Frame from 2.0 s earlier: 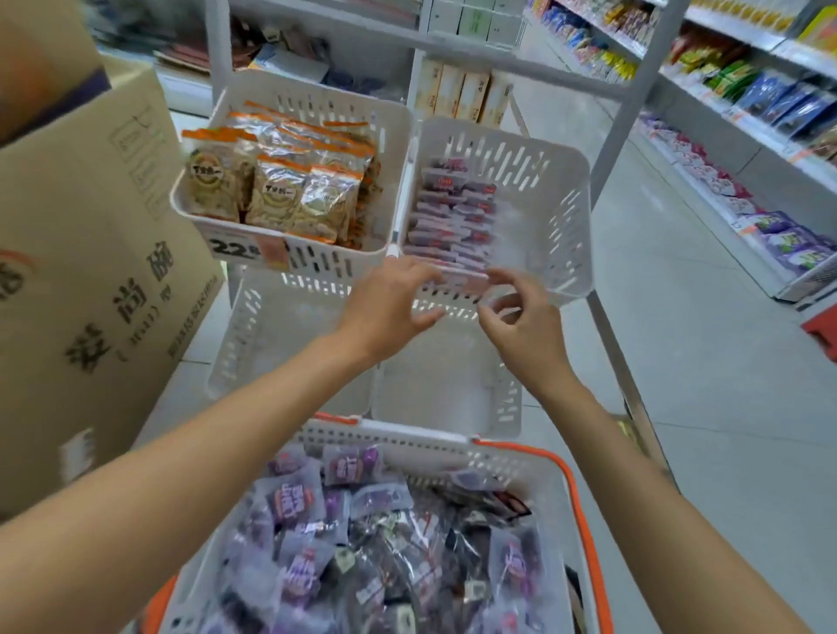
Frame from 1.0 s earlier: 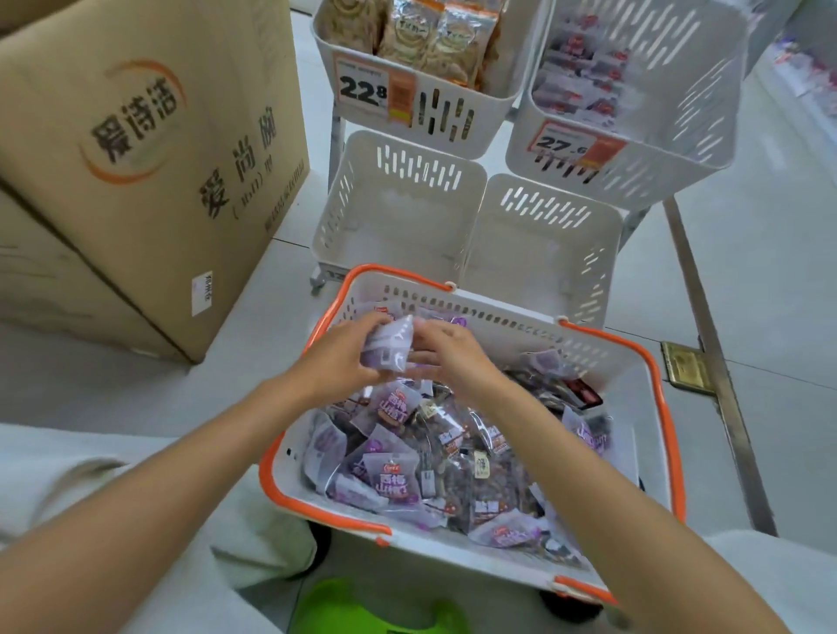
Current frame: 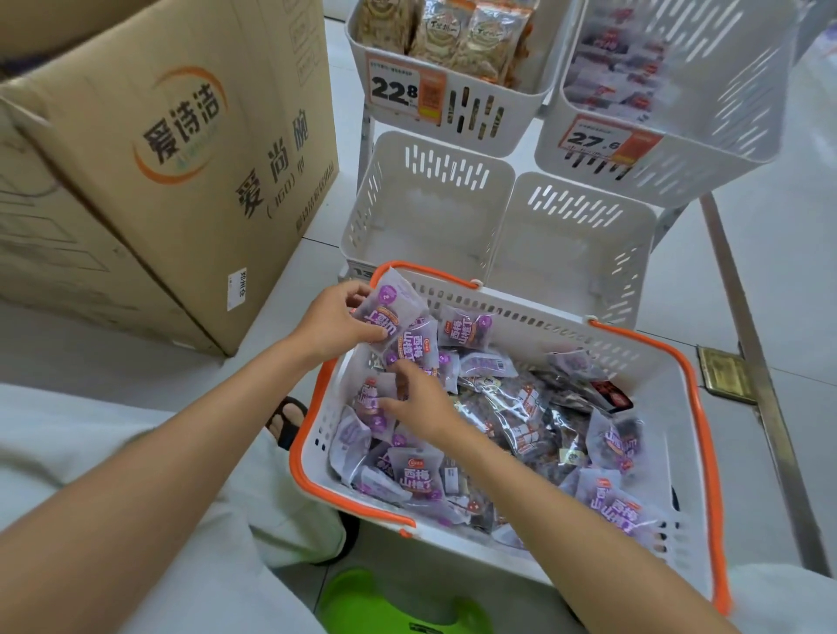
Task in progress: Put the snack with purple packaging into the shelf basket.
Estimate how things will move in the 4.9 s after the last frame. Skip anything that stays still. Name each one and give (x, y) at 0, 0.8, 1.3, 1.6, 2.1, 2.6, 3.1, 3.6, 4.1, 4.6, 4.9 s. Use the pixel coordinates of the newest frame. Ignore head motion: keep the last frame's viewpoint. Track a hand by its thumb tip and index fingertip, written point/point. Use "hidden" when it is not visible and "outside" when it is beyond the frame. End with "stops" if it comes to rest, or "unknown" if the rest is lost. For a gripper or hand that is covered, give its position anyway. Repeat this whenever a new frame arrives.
purple snack packets: (390, 309) (516, 271) (704, 119) (744, 110) (689, 144) (704, 123) (704, 123) (704, 123) (704, 123) (704, 123) hidden
purple snack packets: (464, 327) (464, 327) (464, 327) (464, 327) (464, 327) (464, 327) (459, 328) (413, 310) (424, 311) (591, 242) (770, 58)
left hand: (388, 332)/(380, 303) (520, 308)/(512, 264) (686, 185)/(693, 93) (664, 157)/(675, 86) (651, 154)/(654, 105) (549, 254)/(545, 227) (419, 333)/(414, 306) (422, 314)/(399, 290) (428, 314)/(423, 294) (594, 279)/(586, 209) (666, 153)/(691, 28)
right hand: (380, 403)/(390, 379) (514, 283)/(519, 236) (676, 155)/(680, 101) (722, 137)/(735, 100) (677, 152)/(666, 149) (585, 276)/(577, 256) (457, 344)/(476, 316) (421, 345)/(429, 322) (472, 353)/(471, 340) (580, 265)/(584, 207) (757, 70)/(787, 30)

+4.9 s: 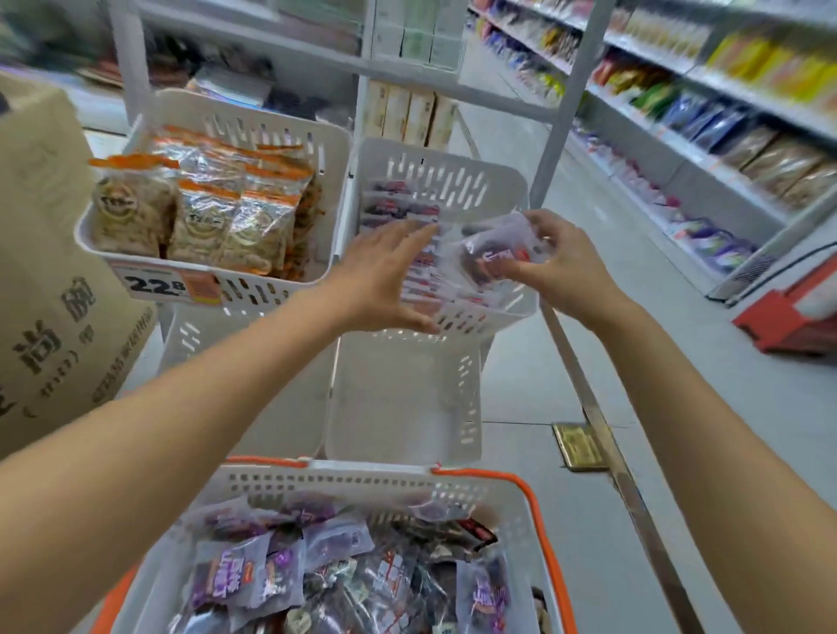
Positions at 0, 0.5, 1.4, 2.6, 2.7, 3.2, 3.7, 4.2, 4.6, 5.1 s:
purple snack packets: (497, 248) (471, 278) (472, 279) (472, 279) (472, 279) (472, 279) (472, 279) (472, 279) (472, 279) hidden
purple snack packets: hidden hidden (220, 583) (172, 546) (168, 545) (187, 539) (351, 431) (503, 214) (471, 249) (475, 250)
left hand: (440, 330)/(434, 220) (430, 309)/(414, 247) (322, 463)/(309, 415) (179, 565)/(178, 528) (176, 563)/(180, 531) (192, 547)/(203, 519) (356, 476)/(352, 418) (459, 295)/(447, 212) (438, 283)/(423, 237) (411, 309)/(410, 285)
right hand: (486, 265)/(503, 227) (460, 285)/(471, 265) (388, 493)/(380, 456) (270, 606)/(265, 578) (279, 594)/(277, 593) (275, 590)/(278, 548) (348, 450)/(369, 350) (506, 224)/(510, 189) (463, 261)/(469, 238) (467, 299)/(461, 274)

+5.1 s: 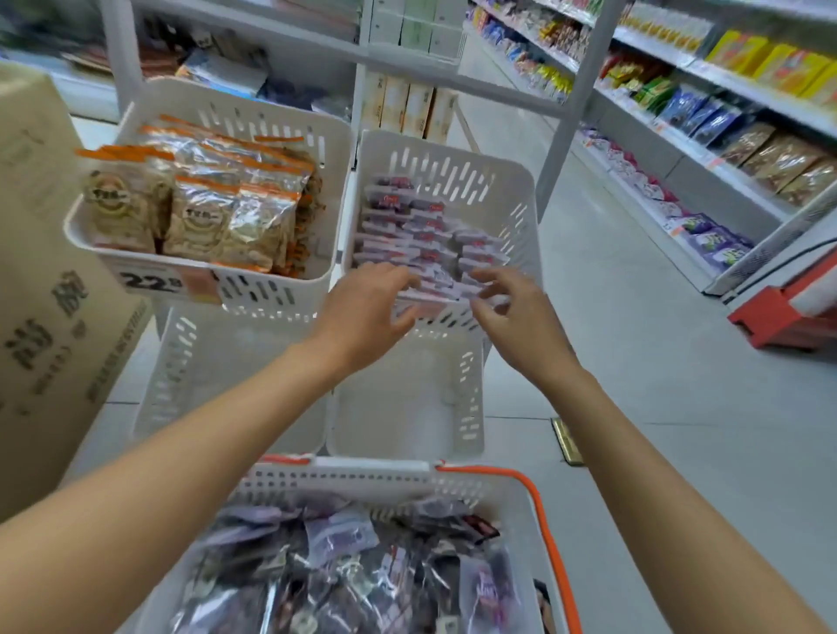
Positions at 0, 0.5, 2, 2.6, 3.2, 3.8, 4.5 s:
purple snack packets: (487, 588) (479, 611) (496, 276) (478, 216) stops
purple snack packets: (340, 535) (340, 535) (340, 535) (340, 535) (340, 535) (330, 542) (290, 556)
left hand: (417, 309)/(417, 283) (327, 561)/(331, 529) (482, 345)/(466, 230) (439, 248)/(422, 202) (419, 375)/(413, 350) (260, 583)/(259, 552) (272, 584)/(279, 557)
right hand: (475, 299)/(469, 272) (478, 611)/(457, 551) (483, 301)/(497, 260) (466, 226)/(479, 209) (464, 404)/(452, 378) (354, 557)/(351, 542) (300, 560)/(282, 566)

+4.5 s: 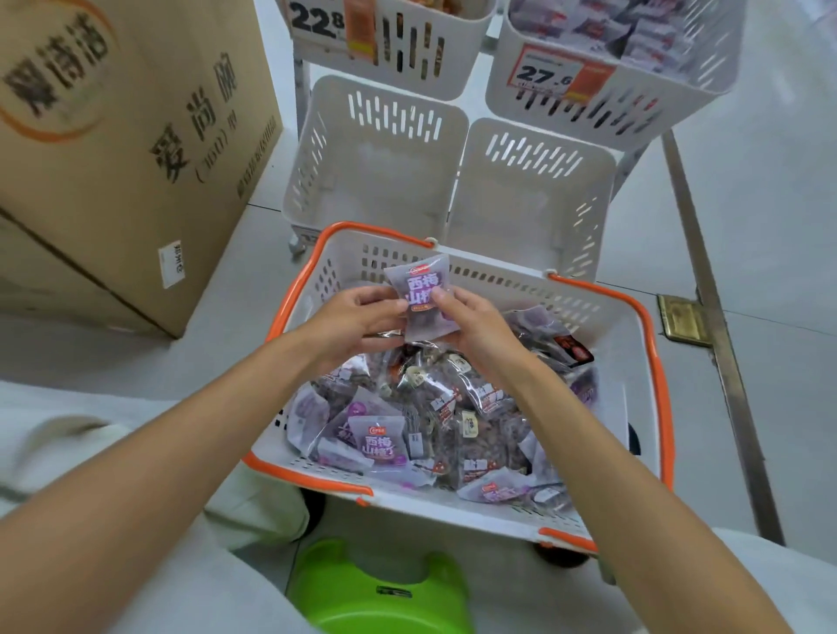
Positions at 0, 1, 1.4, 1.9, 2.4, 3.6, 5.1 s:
purple snack packets: (422, 295) (467, 204) outside outside outside stops
purple snack packets: hidden (359, 419) (359, 419) (359, 419) (359, 419) (304, 266) (552, 46)
left hand: (411, 304)/(412, 298) (480, 223)/(463, 190) outside (560, 29)/outside (480, 117)/(472, 65) (301, 272)/(290, 260) (571, 13)/(539, 5)
right hand: (433, 294)/(415, 303) (478, 200)/(491, 171) outside outside (553, 97)/(562, 55) (315, 408)/(317, 380) (554, 70)/(566, 37)

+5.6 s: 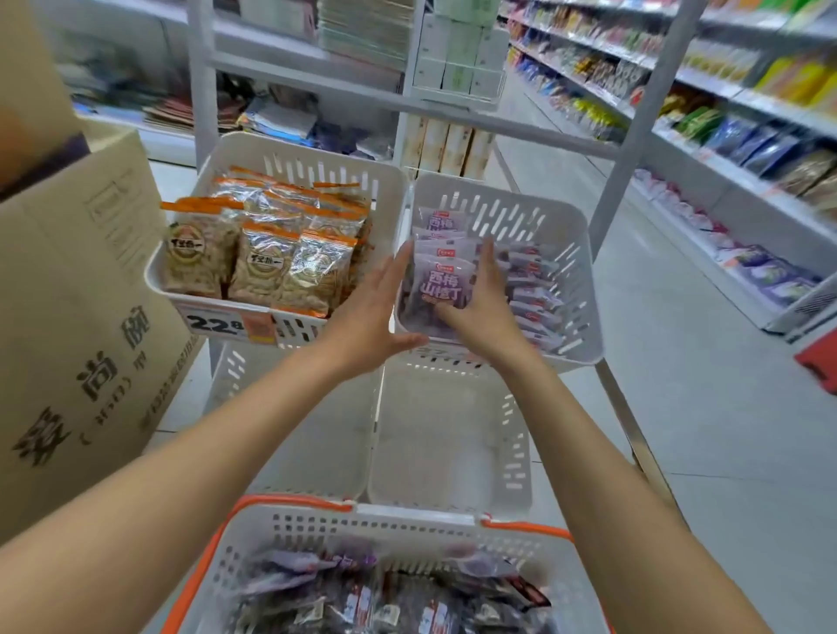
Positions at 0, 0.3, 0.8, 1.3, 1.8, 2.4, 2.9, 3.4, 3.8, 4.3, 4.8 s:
purple snack packets: hidden hidden outside outside outside (386, 611) (394, 564) (548, 259) (485, 259) (494, 256) (490, 264)
left hand: (433, 339)/(409, 240) (408, 360)/(393, 289) (276, 629)/(271, 565) outside outside outside/(352, 580) (395, 582)/(384, 508) (469, 310)/(465, 234) (457, 310)/(445, 240) (458, 312)/(451, 239) (453, 306)/(453, 244)
right hand: (434, 305)/(465, 243) (448, 335)/(481, 263) outside outside outside (408, 612)/(423, 544) (373, 608)/(391, 504) (529, 258)/(539, 258) (471, 288)/(476, 261) (500, 250)/(513, 236) (477, 277)/(494, 244)

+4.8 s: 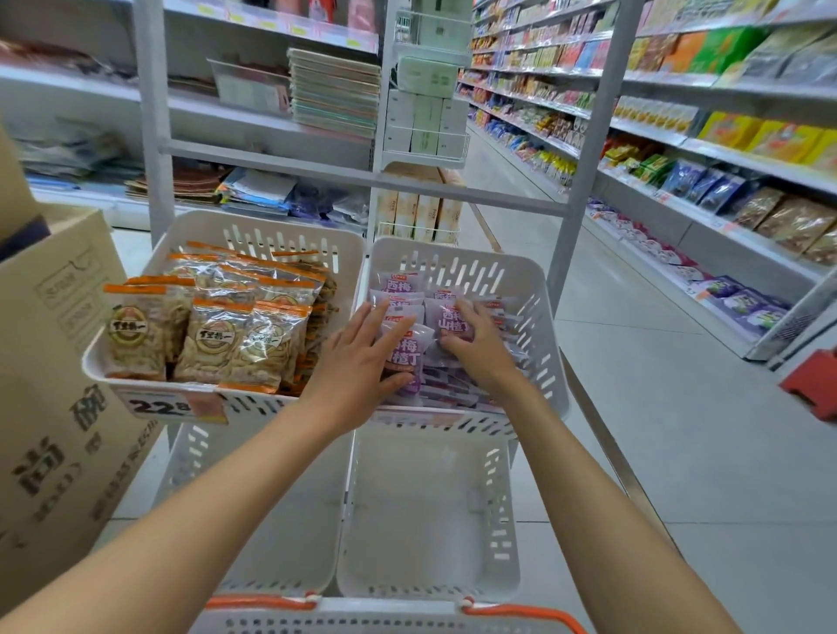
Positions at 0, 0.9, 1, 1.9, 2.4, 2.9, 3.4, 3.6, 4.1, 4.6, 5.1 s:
purple snack packets: hidden outside outside outside outside outside outside outside (353, 586) (523, 401) (464, 359)
left hand: (412, 370)/(409, 306) (316, 576)/(307, 515) outside/(244, 571) outside outside outside outside outside (359, 607)/(338, 582) (460, 386)/(436, 336) (423, 349)/(412, 302)
right hand: (439, 336)/(456, 301) (399, 549)/(388, 514) outside/(335, 598) outside outside/(265, 616) outside outside outside (358, 604)/(355, 569) (523, 395)/(524, 383) (453, 343)/(473, 311)

